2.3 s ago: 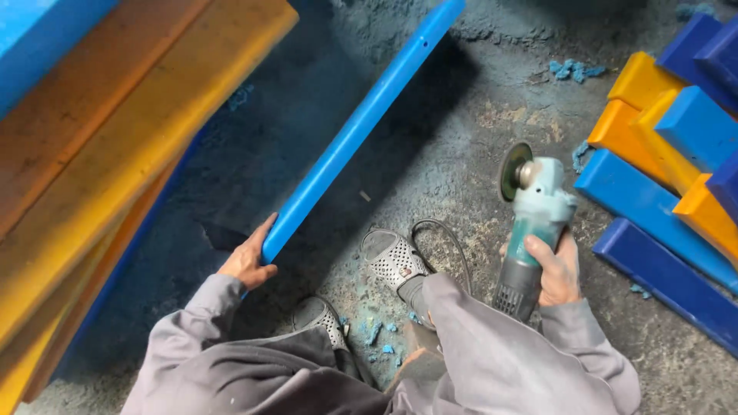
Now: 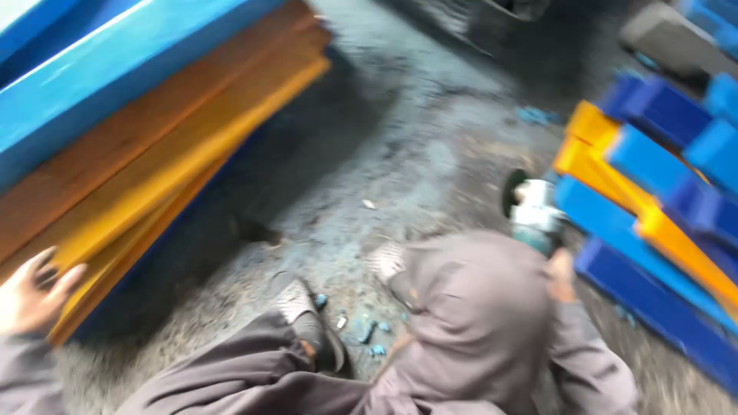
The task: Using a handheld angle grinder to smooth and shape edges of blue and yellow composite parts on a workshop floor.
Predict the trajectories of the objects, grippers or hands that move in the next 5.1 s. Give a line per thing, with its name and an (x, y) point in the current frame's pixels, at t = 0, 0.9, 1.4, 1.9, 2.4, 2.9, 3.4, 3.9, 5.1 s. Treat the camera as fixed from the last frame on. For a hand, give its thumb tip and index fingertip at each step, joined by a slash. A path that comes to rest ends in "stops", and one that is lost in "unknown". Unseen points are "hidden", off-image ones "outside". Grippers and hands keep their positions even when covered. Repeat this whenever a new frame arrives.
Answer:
angle grinder with green disc: (534, 219) (460, 267) (466, 264) (481, 274) (469, 277) (461, 290) (436, 296) (438, 288) (443, 281)
long yellow composite bar: (150, 190) (186, 242) (220, 240) (215, 307) (275, 340) (288, 361) (295, 354) stops
left hand: (77, 272)/(46, 249) (185, 296)/(121, 267) (256, 259)/(220, 209) (232, 327)/(241, 260) (244, 392)/(265, 325) (255, 408)/(282, 350) (258, 402)/(287, 345) (251, 411)/(282, 352) (256, 411)/(285, 354)
right hand: (512, 253)/(511, 241) (455, 295)/(465, 257) (460, 294)/(469, 260) (472, 303)/(475, 273) (466, 303)/(459, 273) (463, 316)/(453, 284) (435, 320)/(427, 285) (441, 313)/(432, 280) (440, 304)/(436, 276)

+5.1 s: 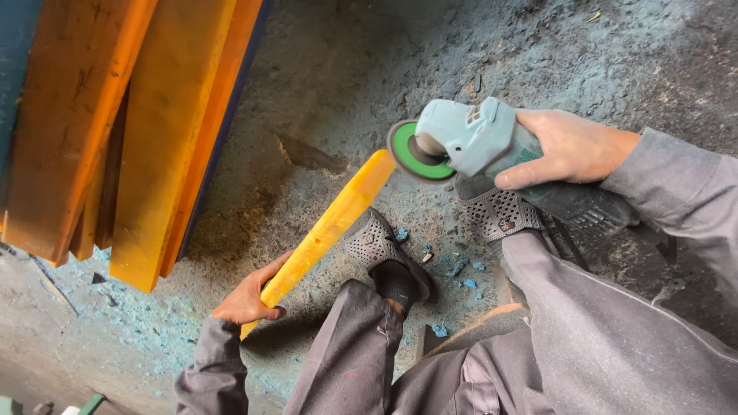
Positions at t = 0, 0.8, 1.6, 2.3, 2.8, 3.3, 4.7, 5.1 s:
angle grinder with green disc: (502, 150) (507, 145) (470, 89) (349, 109) (372, 56) outside outside outside
long yellow composite bar: (307, 254) (304, 258) (284, 184) (267, 186) (264, 199) (271, 199) (286, 164) (286, 144)
left hand: (281, 314)/(294, 253) (276, 316)/(290, 255) (319, 165)/(309, 138) (285, 194)/(267, 184) (286, 195)/(272, 184) (290, 191)/(273, 180) (294, 178)/(281, 163) (288, 152)/(279, 140)
right hand: (504, 187)/(485, 141) (502, 181)/(486, 130) (456, 138)/(461, 84) (373, 155)/(369, 94) (385, 110)/(399, 39) outside (500, 16)/outside (470, 1)/outside

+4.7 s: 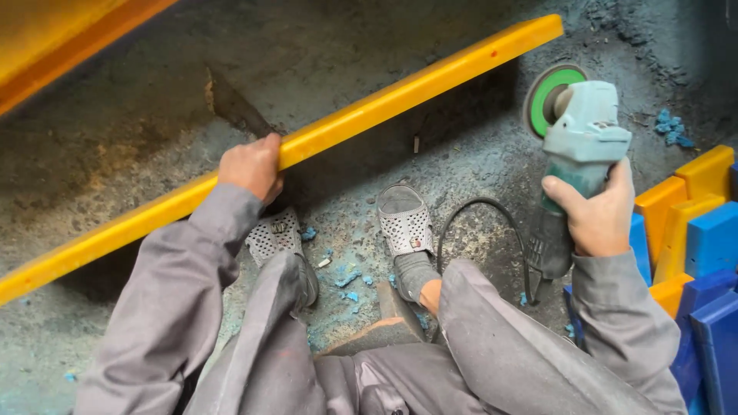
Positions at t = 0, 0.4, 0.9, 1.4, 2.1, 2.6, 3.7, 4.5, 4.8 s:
angle grinder with green disc: (579, 161) (559, 132) (418, 156) (227, 210) (377, 145) (368, 142) (520, 99) (245, 232) (223, 225)
long yellow composite bar: (277, 156) (293, 139) (276, 137) (226, 167) (241, 159) (246, 145) (250, 146) (214, 210) (210, 207)
left hand: (276, 172)/(273, 151) (288, 147)/(290, 132) (119, 209)/(104, 199) (118, 216)/(112, 206) (128, 222)/(116, 208) (128, 217)/(112, 206) (115, 217)/(107, 210) (120, 267)/(95, 251) (146, 235)/(118, 233)
right hand: (545, 182)/(588, 142) (529, 159)/(575, 133) (402, 187)/(441, 148) (239, 244)/(239, 194) (372, 186)/(387, 122) (361, 179)/(385, 127) (496, 128)/(543, 85) (260, 270)/(244, 204) (243, 264)/(234, 216)

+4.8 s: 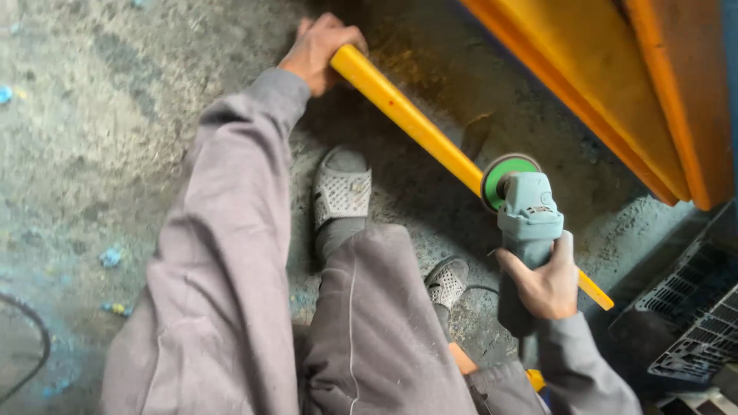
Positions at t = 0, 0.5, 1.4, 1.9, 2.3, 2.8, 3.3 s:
angle grinder with green disc: (528, 231) (447, 188) (440, 157) (470, 190) (402, 121) (450, 182) (397, 100)
long yellow composite bar: (467, 173) (469, 177) (467, 166) (463, 158) (473, 172) (459, 167) (468, 165)
left hand: (353, 73)/(364, 50) (360, 79)/(367, 47) (355, 74)/(366, 43) stops
right hand: (498, 255)/(537, 235) (424, 208)/(461, 176) (416, 182)/(456, 158) (443, 212)/(484, 180) (378, 149)/(423, 122) (423, 204)/(459, 169) (375, 132)/(422, 108)

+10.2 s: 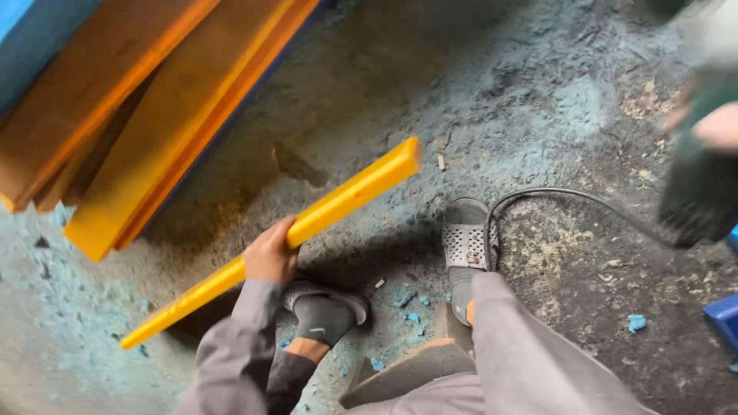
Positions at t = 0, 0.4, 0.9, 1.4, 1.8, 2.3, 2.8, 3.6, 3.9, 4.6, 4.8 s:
angle grinder with green disc: (703, 127) (538, 194) (538, 182) (504, 192) (524, 193) (540, 187) (530, 181) (652, 161) (546, 135) (439, 113) (587, 9)
long yellow composite bar: (271, 248) (299, 235) (314, 236) (311, 238) (308, 235) (309, 236) (309, 236) (374, 127) (344, 152) (325, 167) (318, 170)
left hand: (299, 239)/(296, 212) (312, 239)/(308, 216) (323, 241)/(314, 220) (321, 242)/(311, 222) (318, 242)/(309, 222) (318, 244)/(308, 223) (318, 242)/(310, 220) (412, 116)/(403, 99) (336, 176)/(324, 158) (304, 198)/(293, 182) (300, 201)/(290, 185)
right hand: (641, 163)/(635, 110) (534, 223)/(523, 171) (524, 199)/(525, 160) (511, 225)/(493, 168) (517, 224)/(509, 181) (520, 214)/(523, 164) (522, 213)/(515, 168) (622, 196)/(627, 155) (518, 179)/(565, 127) (442, 153)/(472, 99) (554, 60)/(614, 7)

